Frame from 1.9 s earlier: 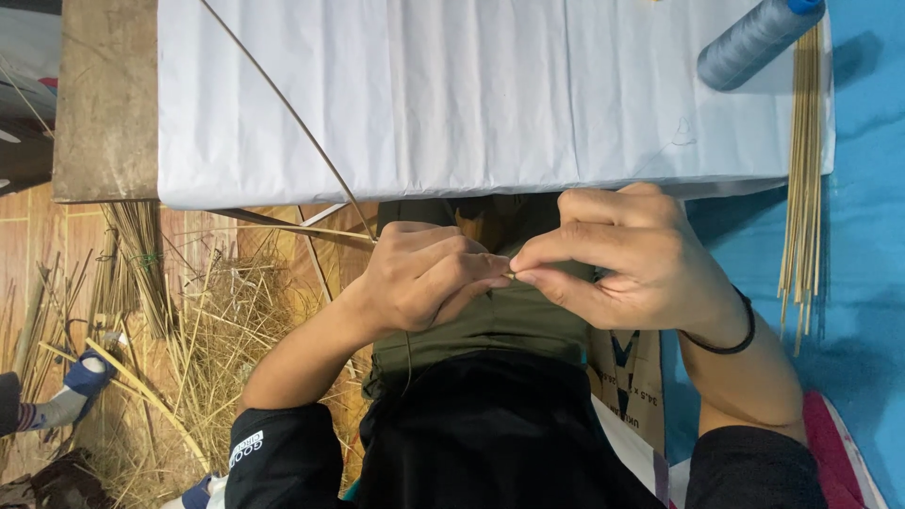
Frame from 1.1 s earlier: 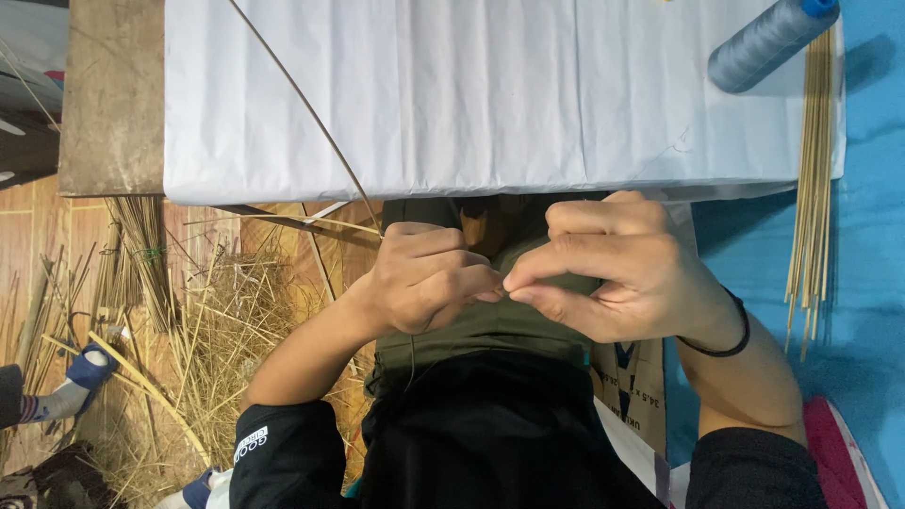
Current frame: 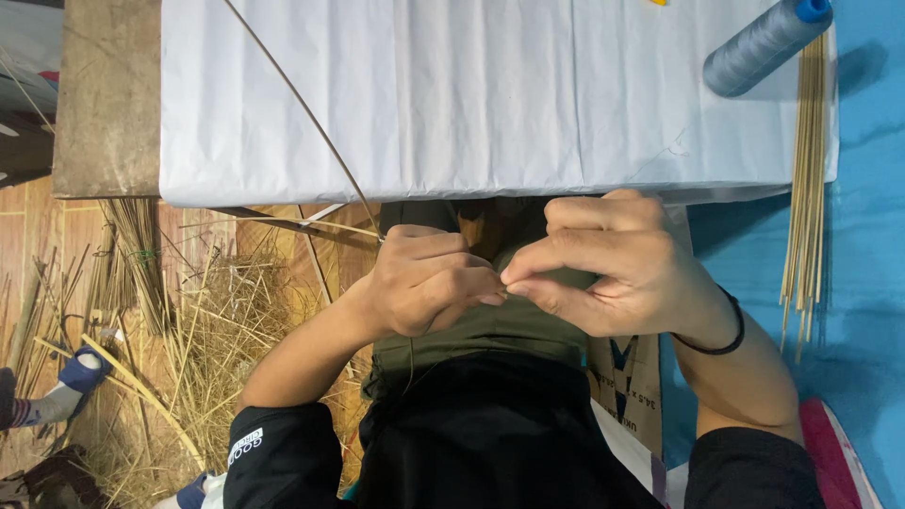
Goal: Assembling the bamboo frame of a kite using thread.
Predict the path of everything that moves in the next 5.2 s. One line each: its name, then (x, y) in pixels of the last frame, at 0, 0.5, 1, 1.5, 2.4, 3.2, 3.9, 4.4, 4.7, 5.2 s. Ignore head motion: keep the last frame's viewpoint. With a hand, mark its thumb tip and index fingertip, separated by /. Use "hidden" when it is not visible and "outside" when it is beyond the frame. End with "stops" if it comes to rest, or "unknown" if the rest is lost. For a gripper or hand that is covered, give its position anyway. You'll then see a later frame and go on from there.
crossed bamboo kite frame: (380, 238) (347, 239) (350, 230) (359, 220) (376, 199) (369, 216) (379, 225) (345, 206) (340, 196) (334, 201)
thin grey thread: (503, 288) (521, 266) (530, 248) (532, 251) hidden (534, 240) (524, 234) (501, 220) (497, 207) (490, 207)
left hand: (504, 293)/(489, 284) (501, 279)/(488, 261) (491, 248)/(502, 230) (492, 246)/(500, 237) (521, 216)/(528, 211) (509, 226)/(518, 212) (520, 224)/(517, 210) (499, 200)/(500, 191) (481, 199)/(492, 177) (479, 195)/(484, 176)
right hand: (517, 288)/(517, 270) (530, 260)/(531, 251) (535, 262)/(538, 257) (536, 256)/(542, 251) (554, 190)/(561, 197) (552, 271)/(549, 269) (563, 217)/(565, 192) (623, 194)/(670, 114) (539, 185)/(513, 188) (536, 223)/(517, 223)

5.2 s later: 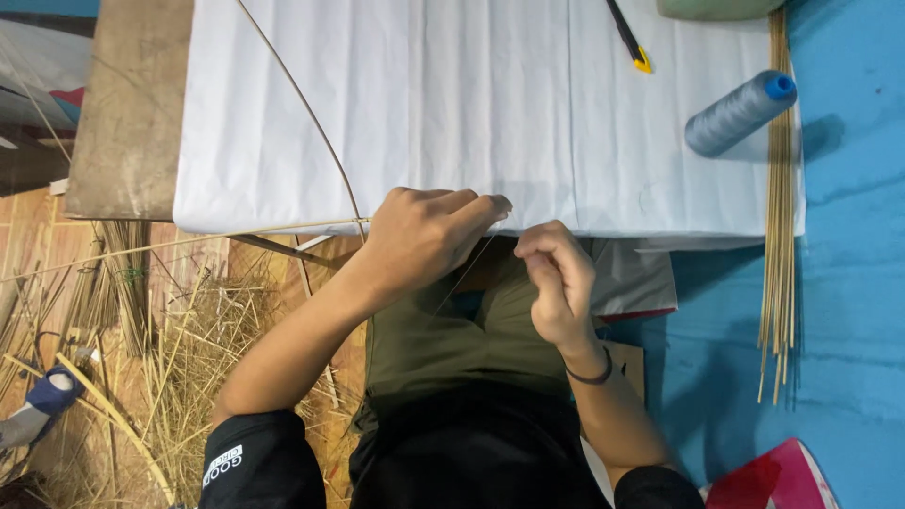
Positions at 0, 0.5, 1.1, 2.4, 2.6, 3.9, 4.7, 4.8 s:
crossed bamboo kite frame: (359, 219) (357, 222) (370, 231) (367, 235) (370, 233) (388, 245) (371, 237) (370, 236)
thin grey thread: (499, 235) (497, 238) (512, 245) (515, 246) (521, 250) (520, 254) (528, 261) (530, 267)
left hand: (491, 222)/(498, 206) (488, 226)/(499, 209) (503, 239)/(504, 225) (504, 236)/(500, 227) (509, 233)/(503, 227) (523, 243)/(519, 233) (499, 225)/(497, 218) (495, 225)/(495, 218)
right hand: (538, 252)/(521, 251) (539, 261)/(523, 261) (525, 229)/(538, 202) (527, 260)/(519, 256) (542, 269)/(530, 263) (530, 240)/(537, 223) (535, 290)/(563, 275) (541, 307)/(569, 296)

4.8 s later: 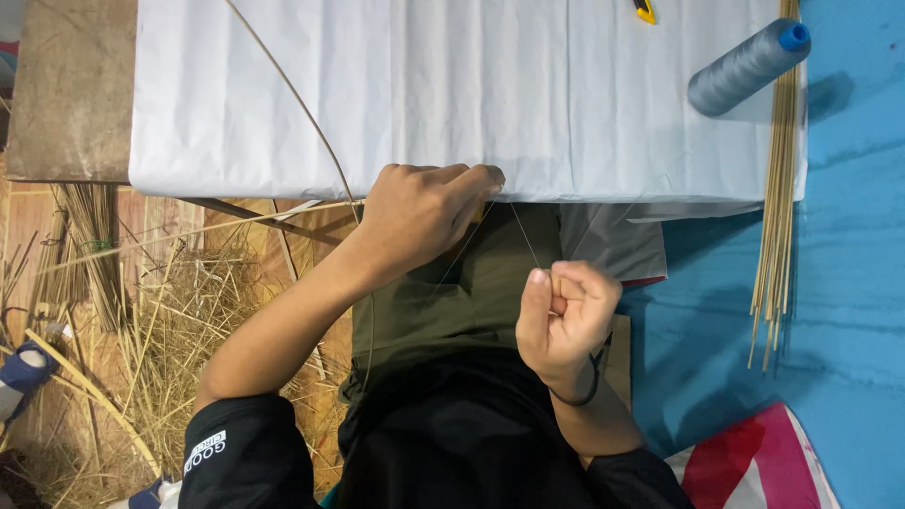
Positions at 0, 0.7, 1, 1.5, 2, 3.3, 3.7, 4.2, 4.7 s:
crossed bamboo kite frame: (352, 204) (339, 184) (355, 179) (410, 218) (514, 152) (397, 7) (165, 36) (225, 29) (229, 45)
thin grey thread: (525, 233) (518, 237) (498, 236) (608, 170) (553, 237) (680, 59) (665, 89) (641, 119) (631, 105)
left hand: (487, 189)/(487, 182) (461, 198)/(462, 189) (460, 254)/(463, 244) (463, 308)/(443, 309) (445, 349)/(439, 340) (408, 22)/outside (222, 73)/(246, 65) (242, 58)/(279, 59) (240, 67)/(280, 62)
right hand: (536, 276)/(565, 264) (549, 268)/(570, 266) (525, 183)/(531, 150) (457, 203)/(455, 161) (552, 143)/(579, 127) (686, 109)/(634, 109) (716, 88)/(672, 108) (665, 112)/(650, 121) (653, 104)/(645, 108)

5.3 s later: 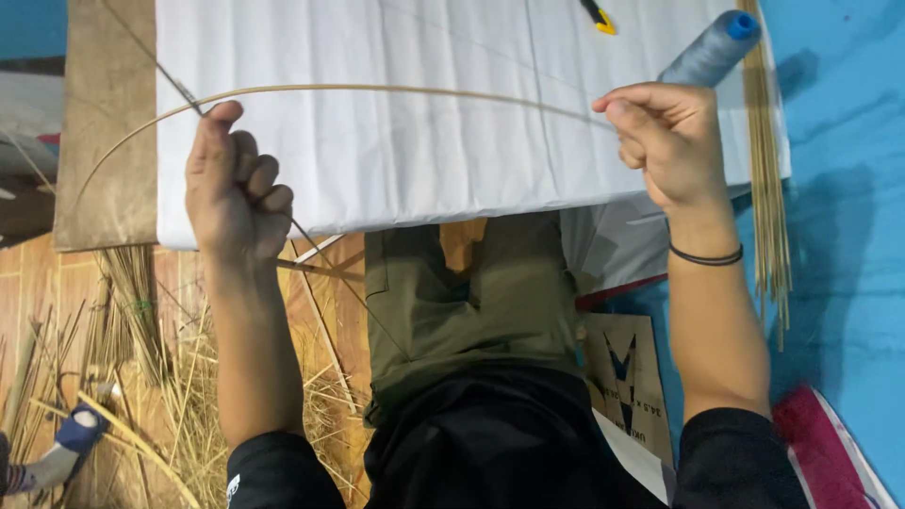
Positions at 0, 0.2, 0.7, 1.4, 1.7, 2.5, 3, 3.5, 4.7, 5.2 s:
crossed bamboo kite frame: (194, 103) (190, 103) (187, 103) (224, 91) (227, 77) (139, 130) (136, 137) stops
thin grey thread: (552, 78) (544, 88) (550, 101) (551, 68) (555, 93) (567, 169) (493, 133) (503, 134) (559, 183) (553, 175)
left hand: (205, 125)/(233, 113) (196, 123)/(226, 115) (194, 123)/(222, 116) (266, 129)/(266, 110) (319, 146)/(304, 161) (553, 161)/(570, 143) (541, 169)/(542, 157) (543, 165)/(536, 151) (540, 164)/(532, 149) (531, 162)/(521, 146)
right hand: (615, 106)/(602, 109) (621, 118)/(604, 128) (610, 140)/(599, 139) (608, 111)/(613, 110) (628, 119)/(626, 124) (597, 174)/(596, 168) (594, 181)/(592, 176) (597, 182)/(600, 180) (601, 186)/(603, 186) (565, 191)/(566, 191)

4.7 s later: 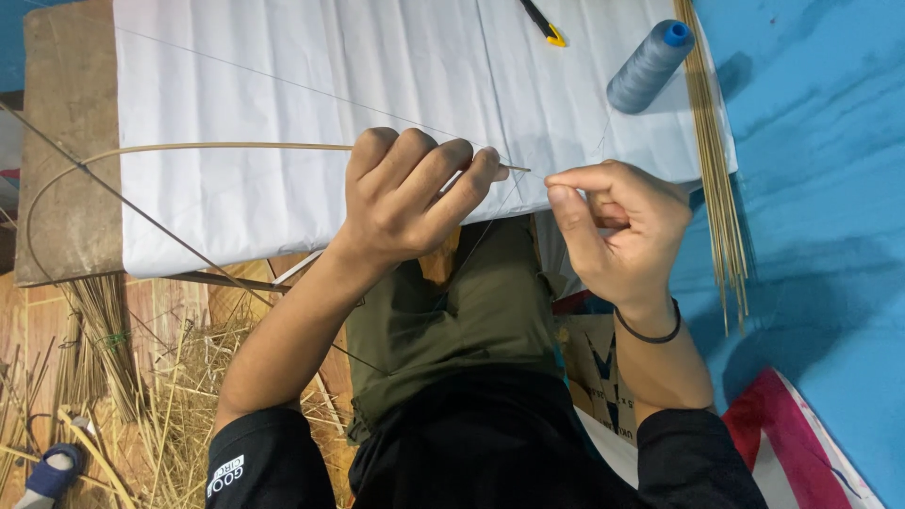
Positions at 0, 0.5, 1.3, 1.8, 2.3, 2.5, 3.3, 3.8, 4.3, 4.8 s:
crossed bamboo kite frame: (81, 165) (81, 168) (75, 165) (58, 178) (65, 179) (73, 171) (50, 185) (32, 199) (36, 202) (52, 192)
thin grey thread: (518, 181) (511, 173) (515, 181) (498, 160) (508, 178) (507, 185) (475, 144) (477, 148) (511, 192) (511, 175)
left hand: (496, 163)/(486, 150) (487, 163)/(476, 147) (497, 171)/(486, 156) (484, 161)/(469, 145) (500, 168)/(484, 149) (485, 169)/(497, 155) (486, 179)/(501, 158) (490, 179)/(512, 156) (469, 185)/(500, 152) (456, 168)/(499, 146)
right hand: (557, 181)/(560, 181) (524, 189)/(525, 188) (548, 161)/(550, 161) (508, 180)/(514, 183) (533, 144)/(530, 154) (530, 149)/(527, 163) (541, 171)/(545, 168) (521, 166)/(513, 172) (541, 214)/(532, 210) (538, 192)/(542, 174)

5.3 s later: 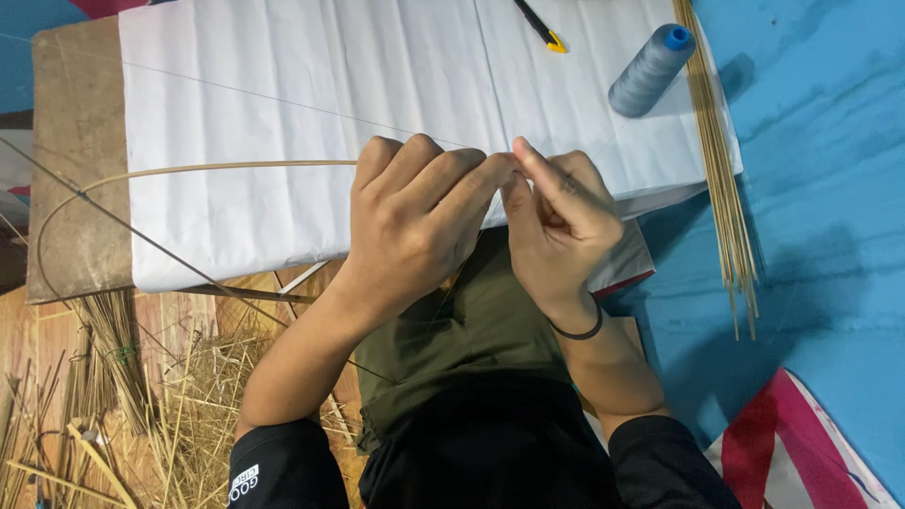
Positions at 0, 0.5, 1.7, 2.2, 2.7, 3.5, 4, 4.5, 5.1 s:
crossed bamboo kite frame: (81, 192) (55, 220) (78, 211) (58, 226) (53, 225) (50, 220) (66, 205) (46, 225) (39, 238)
thin grey thread: (512, 167) (511, 182) (504, 190) (467, 140) (462, 161) (483, 161) (482, 147) (488, 162) (485, 177)
left hand: (491, 175)/(498, 159) (466, 164)/(482, 140) (436, 113)/(448, 103) (429, 131)/(450, 117) (433, 146)/(449, 133) (430, 146)/(465, 126) (462, 148)/(467, 131) (454, 148)/(464, 126) (422, 127)/(434, 114)
right hand: (506, 174)/(520, 139) (504, 207)/(552, 188) (568, 315)/(622, 364) (515, 178)/(551, 106) (492, 145)/(484, 162) (511, 193)/(503, 181) (484, 148)/(489, 117) (485, 179)/(513, 162) (537, 248)/(565, 262)

